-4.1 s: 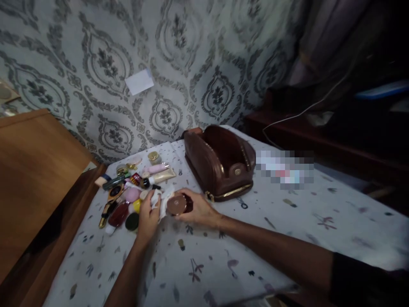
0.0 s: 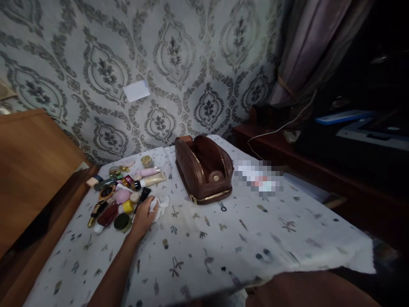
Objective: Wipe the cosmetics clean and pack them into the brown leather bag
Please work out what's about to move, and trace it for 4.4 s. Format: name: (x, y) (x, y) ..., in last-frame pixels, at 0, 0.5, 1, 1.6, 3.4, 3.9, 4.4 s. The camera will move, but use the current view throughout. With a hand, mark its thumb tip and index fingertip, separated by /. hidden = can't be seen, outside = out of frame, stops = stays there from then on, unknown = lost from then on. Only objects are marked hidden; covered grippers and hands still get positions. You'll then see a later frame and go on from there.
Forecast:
white wipe: (160, 206) (160, 206) (155, 206) (147, 208) hidden hidden (137, 190)
round pink-lidded powder jar: (128, 161) (128, 161) (128, 161) (128, 161) hidden (159, 180) (154, 188)
left hand: (157, 203)/(159, 204) (157, 204)/(158, 206) (156, 205)/(155, 206) (141, 208)/(145, 200) unknown

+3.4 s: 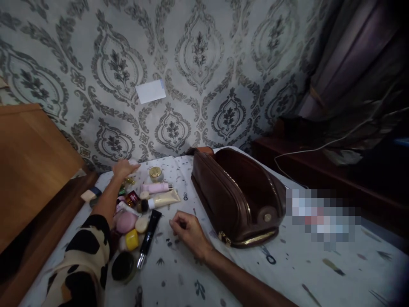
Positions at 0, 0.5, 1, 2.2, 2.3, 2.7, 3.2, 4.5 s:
white wipe: hidden hidden (148, 227) (167, 258) (166, 260) (166, 248) (164, 254) (179, 257)
round pink-lidded powder jar: hidden (176, 208) (170, 222) (182, 241) (180, 243) (175, 247) (178, 241) (196, 251)
right hand: (168, 221)/(174, 229) (176, 215)/(171, 216) (165, 230)/(167, 221) (186, 218)/(174, 235) (184, 224)/(173, 234) (177, 253)/(175, 229) (185, 236)/(179, 232) (197, 218)/(186, 229)

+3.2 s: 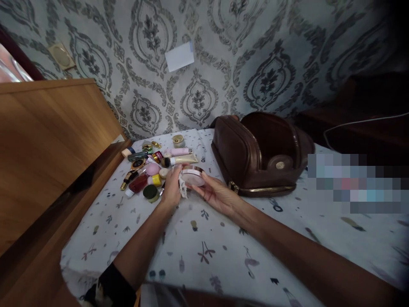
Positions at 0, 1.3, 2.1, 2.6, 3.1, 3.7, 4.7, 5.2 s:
white wipe: (182, 184) (192, 181) (194, 182) (185, 178) (177, 173) (187, 180) (199, 182) (187, 177)
round pink-lidded powder jar: (193, 177) (207, 184) (209, 191) (194, 188) (186, 183) (188, 198) (203, 190) (200, 176)
left hand: (182, 163)/(187, 166) (203, 178)/(201, 171) (211, 187)/(204, 170) (184, 164)/(194, 170) (178, 161)/(185, 169) (187, 164)/(198, 172) (201, 181)/(205, 179) (188, 166)/(192, 165)
right hand: (199, 172)/(195, 172) (211, 165)/(201, 173) (216, 166)/(199, 175) (193, 185)/(190, 178) (190, 186)/(191, 180) (188, 192)/(188, 188) (194, 194)/(198, 193) (194, 181)/(200, 180)

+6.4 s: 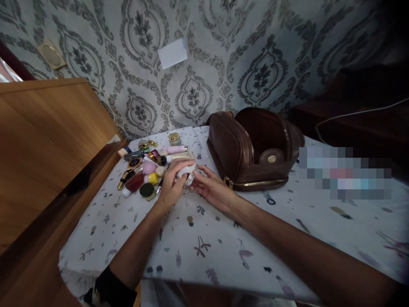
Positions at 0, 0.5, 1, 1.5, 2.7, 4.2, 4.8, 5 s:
round pink-lidded powder jar: (191, 177) (197, 165) (196, 173) (194, 163) (194, 172) (201, 163) (187, 169) (187, 171)
left hand: (187, 174)/(197, 164) (191, 179)/(196, 176) (191, 176)/(196, 171) (194, 171)/(188, 157) (196, 174)/(188, 154) (187, 167)/(189, 162) (193, 175)/(189, 155) (188, 169)/(190, 157)
right hand: (194, 172)/(194, 167) (202, 163)/(197, 165) (197, 168)/(194, 165) (200, 166)/(201, 158) (195, 170)/(192, 167) (207, 158)/(198, 168) (192, 175)/(187, 169) (187, 180)/(185, 166)

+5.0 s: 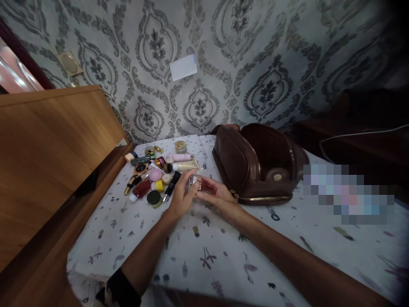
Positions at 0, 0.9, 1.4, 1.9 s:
white wipe: (190, 182) (190, 192) (190, 198) hidden
round pink-lidded powder jar: (196, 183) (200, 187) (199, 184) (235, 158)
left hand: (197, 182)/(199, 170) (189, 174)/(191, 179) (193, 175)/(196, 176) unknown
right hand: (196, 192)/(194, 178) (193, 198)/(199, 177) (193, 198)/(202, 171) (230, 181)/(234, 140)

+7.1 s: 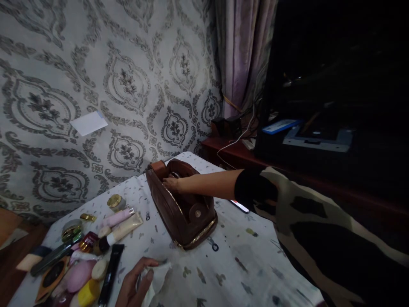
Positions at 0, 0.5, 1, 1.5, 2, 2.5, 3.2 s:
white wipe: (158, 281) (158, 286) (157, 284) (158, 285) (157, 287) (152, 287) (133, 278)
left hand: (152, 266)/(157, 266) (151, 269)/(156, 265) (152, 270)/(157, 265) (153, 268)/(157, 267) (152, 269)/(157, 267) (150, 269)/(157, 267) (130, 258)/(133, 268)

